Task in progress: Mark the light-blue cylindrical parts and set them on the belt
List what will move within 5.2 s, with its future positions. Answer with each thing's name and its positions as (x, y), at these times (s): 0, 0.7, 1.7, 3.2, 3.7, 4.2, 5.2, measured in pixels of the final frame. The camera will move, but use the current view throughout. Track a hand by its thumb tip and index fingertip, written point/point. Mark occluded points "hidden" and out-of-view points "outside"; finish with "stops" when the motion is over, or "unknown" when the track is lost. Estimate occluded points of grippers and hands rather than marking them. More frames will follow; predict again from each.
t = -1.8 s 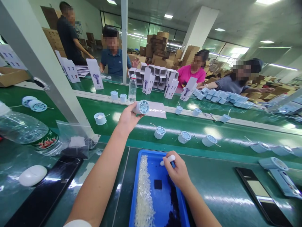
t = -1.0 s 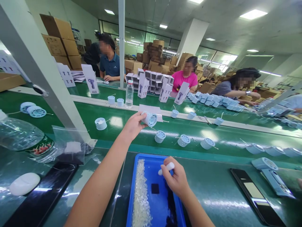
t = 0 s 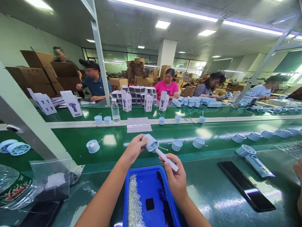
white pen-shaped marking tool: (167, 160) (154, 163) (158, 158) (152, 170) (161, 166) (161, 169) (162, 162)
light-blue cylindrical part: (151, 143) (151, 150) (151, 143) hidden hidden hidden hidden
light-blue cylindrical part: (151, 147) (151, 147) (151, 147) (129, 146) (125, 140) (123, 133) (139, 141)
left hand: (151, 138)/(150, 140) (147, 137)/(143, 150) (159, 145)/(153, 139) (131, 153)/(128, 145) (130, 142)/(123, 136) (120, 128)/(122, 129) (141, 134)/(141, 137)
right hand: (167, 163)/(166, 157) (156, 167)/(149, 172) (159, 162)/(154, 165) (149, 169)/(150, 172) (157, 164)/(161, 170) (158, 166)/(162, 173) (163, 163)/(161, 158)

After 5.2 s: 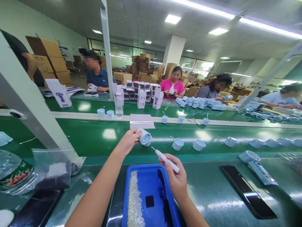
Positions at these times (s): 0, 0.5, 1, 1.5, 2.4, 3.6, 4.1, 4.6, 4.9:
white pen-shaped marking tool: (166, 160) (167, 159) (169, 159) (158, 163) (155, 158) (156, 168) (155, 169) (163, 169) (166, 167)
light-blue cylindrical part: (144, 137) (154, 142) (153, 142) (152, 151) (138, 143) (78, 135) stops
light-blue cylindrical part: hidden hidden hidden hidden hidden hidden (109, 136) (145, 130) (145, 130)
left hand: (146, 130)/(145, 133) (156, 137)/(153, 139) (156, 136)/(151, 138) (155, 134)/(149, 144) (136, 148)/(139, 139) unknown
right hand: (167, 162)/(165, 157) (169, 162)/(166, 155) (171, 162)/(168, 154) (157, 168)/(153, 165) (155, 165)/(150, 164) (154, 166)/(154, 171) (153, 167)/(153, 172) (160, 164)/(162, 172) (164, 160)/(166, 169)

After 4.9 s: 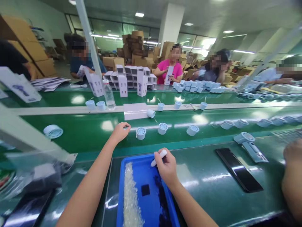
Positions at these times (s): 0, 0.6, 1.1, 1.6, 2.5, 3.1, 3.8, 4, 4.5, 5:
white pen-shaped marking tool: (159, 158) (167, 152) (155, 161) (157, 162) (155, 166) (163, 152) (161, 151) (161, 152) (157, 152) (150, 150)
light-blue cylindrical part: (151, 113) (158, 105) (112, 117) (110, 119) (120, 126) (137, 133) (142, 137) (143, 139) (151, 139) (130, 129)
left hand: (131, 126)/(132, 126) (160, 109)/(155, 104) (110, 116)/(110, 114) (103, 110)/(106, 110) (118, 115)/(120, 118) (141, 125)/(137, 129) (147, 129)/(140, 132) (149, 130)/(141, 134) (156, 131)/(149, 135) (135, 134)/(130, 124)
right hand: (157, 152)/(159, 160) (164, 145)/(165, 153) (151, 160)/(157, 167) (153, 157)/(157, 164) (152, 160)/(155, 167) (162, 155)/(162, 149) (161, 153)/(160, 148) (159, 153)/(159, 153) (156, 155)/(152, 160) (153, 154)/(149, 162)

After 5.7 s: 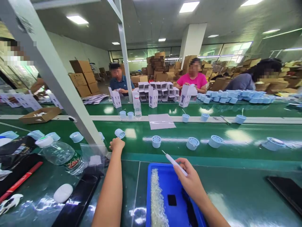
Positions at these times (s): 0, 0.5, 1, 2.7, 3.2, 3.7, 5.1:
white pen-shaped marking tool: (176, 164) (172, 170) (170, 174) hidden hidden (209, 160) (182, 162)
light-blue cylindrical part: (156, 141) (156, 141) (156, 141) hidden hidden hidden (183, 163)
left hand: (122, 143)/(121, 141) (125, 143)/(124, 141) (127, 143)/(127, 141) unknown
right hand: (175, 165)/(174, 164) (171, 169)/(171, 170) (168, 171)/(168, 174) unknown

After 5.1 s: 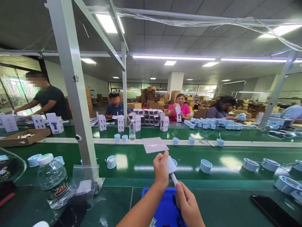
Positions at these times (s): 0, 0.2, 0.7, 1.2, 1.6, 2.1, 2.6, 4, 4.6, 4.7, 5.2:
white pen-shaped marking tool: (174, 179) (175, 180) (175, 182) (180, 179) (180, 182) (179, 179) (171, 181) (167, 196) (167, 199) (170, 198) (170, 197)
light-blue cylindrical part: (170, 165) (171, 164) (171, 167) (176, 164) (176, 165) (154, 157) hidden hidden hidden hidden hidden
light-blue cylindrical part: (175, 163) (175, 163) (175, 163) (175, 163) (175, 163) (175, 163) (175, 163) (138, 170) (138, 168) (139, 166) (141, 164)
left hand: (169, 151)/(164, 164) (169, 151)/(163, 163) (167, 152)/(164, 165) (178, 156)/(173, 161) (178, 157)/(174, 163) (160, 163)/(153, 154) (145, 157)/(143, 152) (145, 174)/(143, 163) (146, 169)/(144, 160) (147, 168)/(145, 159) (148, 163)/(146, 155)
right hand: (176, 184)/(173, 193) (178, 184)/(175, 194) (179, 185)/(175, 195) (182, 182)/(177, 190) (184, 184)/(181, 194) (181, 183)/(175, 184) (174, 184)/(171, 182) (164, 193)/(166, 197) (164, 196)/(168, 203) (166, 194)/(169, 200) (167, 194)/(171, 201)

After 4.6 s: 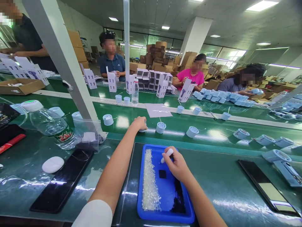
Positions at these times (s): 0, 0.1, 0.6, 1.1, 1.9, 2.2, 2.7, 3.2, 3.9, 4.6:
white pen-shaped marking tool: (167, 155) (170, 155) (170, 154) (178, 153) (173, 155) (167, 164) (190, 142) (188, 142) (180, 141) (180, 146)
light-blue cylindrical part: (143, 128) (144, 126) (147, 124) (150, 121) (153, 119) (163, 115) (201, 122) (198, 122) (195, 130) hidden
left hand: (147, 130)/(146, 122) (148, 129)/(146, 121) (150, 125)/(148, 118) (151, 124)/(149, 117) (155, 121)/(150, 113) (161, 111)/(160, 112) (178, 117)/(172, 119) (181, 120)/(172, 121) (182, 121)/(175, 127) (154, 119)/(152, 116)
right hand: (165, 153)/(166, 158) (167, 151)/(168, 156) (167, 151)/(170, 156) (175, 149)/(179, 156) (169, 153)/(172, 158) (164, 162)/(169, 167) (190, 143)/(188, 139) (190, 143)/(186, 139) (184, 144)/(175, 149) (178, 144)/(177, 145)

